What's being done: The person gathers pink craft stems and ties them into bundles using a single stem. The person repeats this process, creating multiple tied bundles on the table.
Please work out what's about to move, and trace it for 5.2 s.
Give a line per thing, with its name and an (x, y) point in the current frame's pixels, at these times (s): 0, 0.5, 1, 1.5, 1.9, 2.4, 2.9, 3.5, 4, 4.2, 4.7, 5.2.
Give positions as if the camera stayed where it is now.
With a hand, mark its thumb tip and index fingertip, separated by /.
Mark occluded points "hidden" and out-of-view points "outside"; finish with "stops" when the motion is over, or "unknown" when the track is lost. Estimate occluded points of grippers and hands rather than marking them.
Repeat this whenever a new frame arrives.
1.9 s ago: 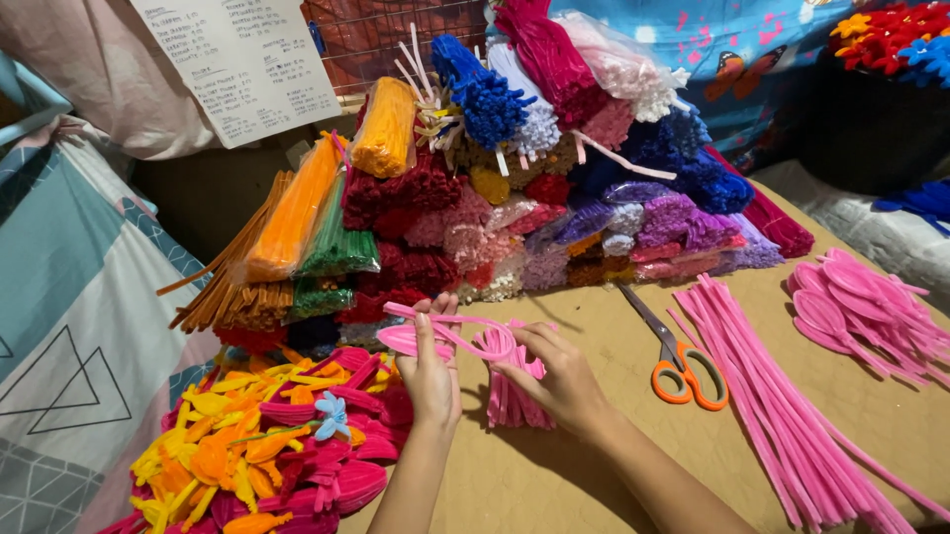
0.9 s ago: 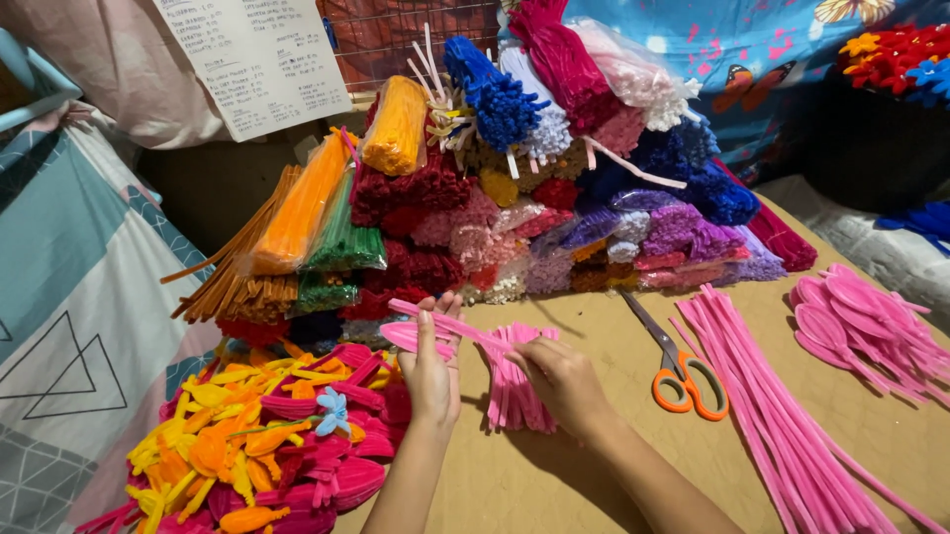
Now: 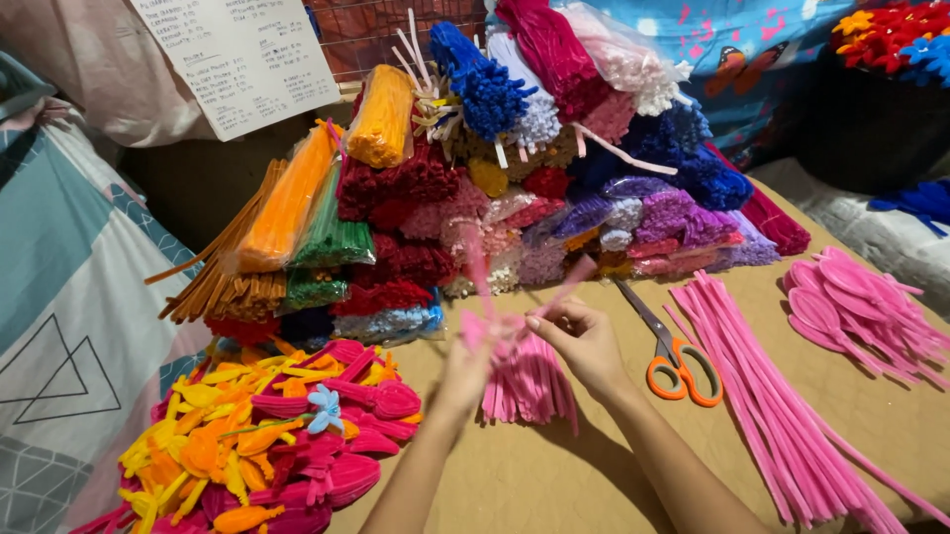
pink pipe-cleaner petal bundle: (490, 329) (516, 365) (518, 364) (509, 373) (509, 377) (510, 380) (525, 395) (514, 399) (508, 425) (514, 414) (515, 398) (511, 407)
left hand: (511, 322)/(510, 326) (527, 362)/(545, 362) (513, 365)/(522, 369) (518, 374)/(530, 376) (546, 398)/(545, 411) (529, 380)/(529, 405) (530, 392)/(551, 385) (522, 407)/(513, 425) (520, 442)/(529, 474) (530, 425)/(503, 441) (515, 402)/(518, 407) (512, 407)/(511, 415)
right hand: (524, 328)/(526, 324) (529, 327)/(525, 327) (528, 368)/(531, 381) (519, 399)/(527, 412) (513, 374)/(510, 353) (511, 371)/(510, 363) (566, 306)/(563, 311) (515, 418)/(516, 385) (528, 424)/(520, 419) (528, 414)/(532, 410) (535, 401)/(539, 393) (558, 371)/(549, 363)

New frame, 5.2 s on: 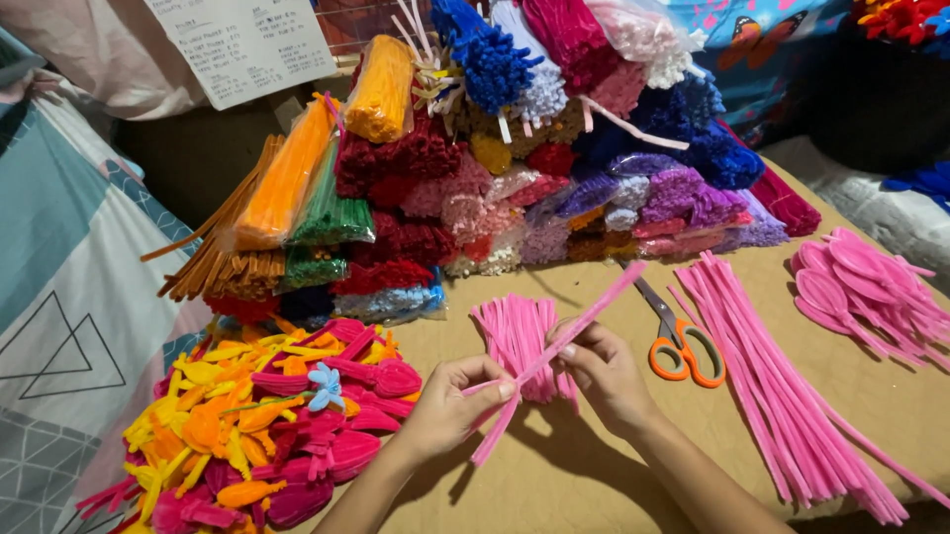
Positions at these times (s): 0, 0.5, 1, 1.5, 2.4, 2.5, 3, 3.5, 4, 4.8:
pink pipe-cleaner petal bundle: (514, 386) (493, 381) (509, 425) (525, 404) (512, 366) (514, 368) (517, 397) (515, 383) (507, 356) (467, 342)
left hand: (514, 386)/(513, 394) (492, 375)/(495, 384) (517, 422)/(511, 428) (523, 410)/(513, 413) (494, 378)/(487, 351) (506, 371)/(501, 339) (537, 411)/(565, 398) (536, 398)/(559, 397) (533, 371)/(554, 364) (489, 325)/(515, 293)
right hand: (561, 350)/(553, 342) (541, 423)/(535, 408) (546, 427)/(525, 411) (536, 404)/(534, 409) (527, 370)/(530, 365) (526, 373)/(532, 368) (531, 375)/(533, 384) (551, 370)/(531, 350) (527, 345)/(505, 322) (505, 334)/(496, 330)

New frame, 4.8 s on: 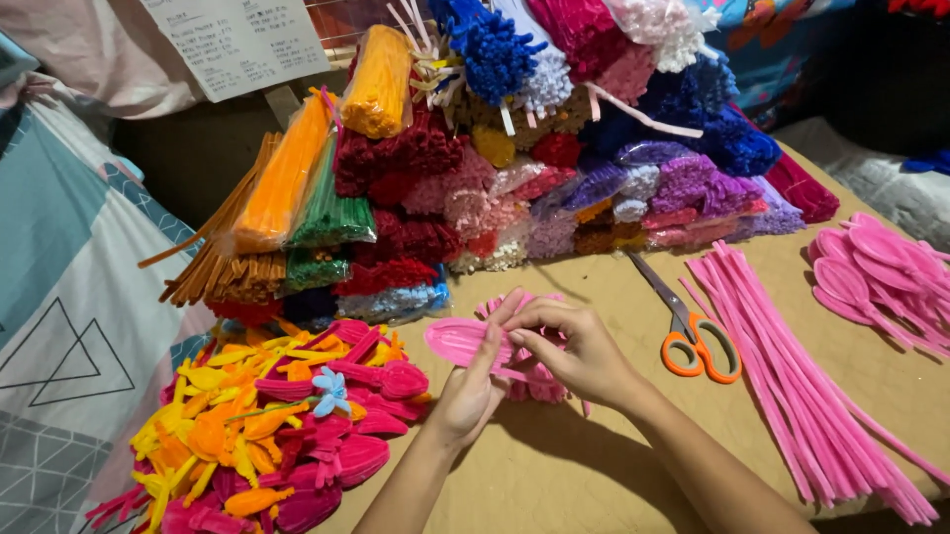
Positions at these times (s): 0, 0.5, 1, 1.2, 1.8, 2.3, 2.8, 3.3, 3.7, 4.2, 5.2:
pink pipe-cleaner petal bundle: (472, 344) (461, 347) (462, 353) (464, 358) (467, 362) (503, 429) (506, 427) (525, 452) (494, 393) (500, 392) (529, 422)
left hand: (494, 326)/(520, 291) (472, 322)/(488, 280) (477, 327)/(487, 285) (484, 330)/(500, 287) (493, 336)/(504, 288) (528, 413)/(529, 427) (532, 414)/(520, 429) (544, 458)/(529, 462) (508, 394)/(500, 406) (509, 394)/(498, 406) (528, 439)/(524, 436)
right hand: (511, 335)/(501, 331) (492, 375)/(491, 331) (504, 356)/(498, 338) (509, 356)/(506, 345) (520, 360)/(511, 345) (546, 406)/(536, 401) (547, 411)/(536, 399) (590, 410)/(591, 421) (546, 432)/(549, 429) (540, 407)/(543, 409) (537, 412)/(545, 430)

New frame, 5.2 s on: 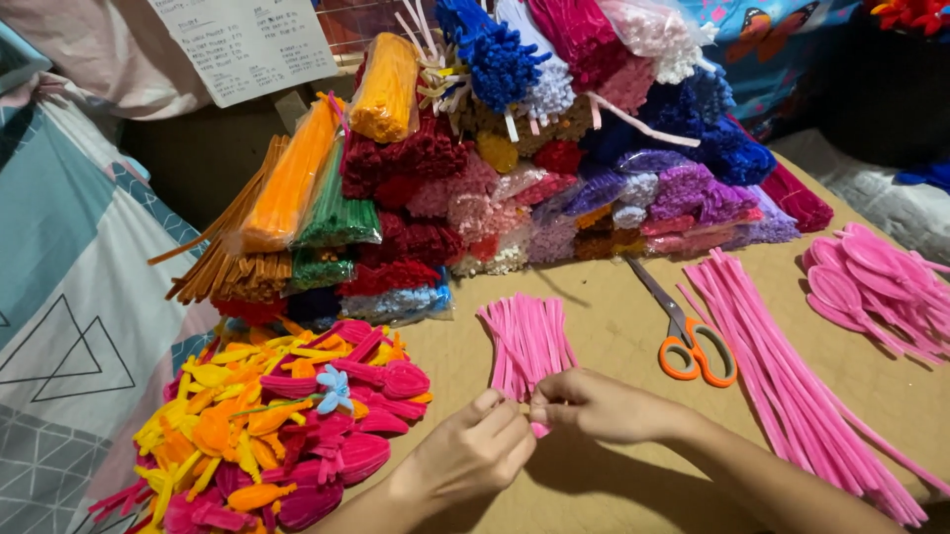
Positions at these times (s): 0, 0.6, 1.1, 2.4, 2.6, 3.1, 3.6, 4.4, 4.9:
pink pipe-cleaner petal bundle: (527, 418) (536, 422) (492, 425) (524, 323) (518, 327) (596, 299) hidden hidden hidden
short pink pipe-cleaner stem: hidden hidden hidden hidden hidden hidden hidden (509, 336) (531, 309)
left hand: (526, 434)/(521, 431) (530, 437)/(524, 427) (520, 400)/(507, 425) (518, 302)/(517, 306) (507, 299)/(509, 309) (469, 291)/(476, 280) (472, 295)/(481, 282) (483, 296)/(491, 289) (513, 307)/(513, 295)
right hand: (534, 408)/(542, 426) (538, 417)/(557, 430) (537, 401)/(525, 383) (535, 333)/(537, 334) (530, 345)/(531, 343) (619, 324)/(615, 319) (717, 293)/(722, 286) (520, 341)/(530, 345) (534, 325)/(541, 326)

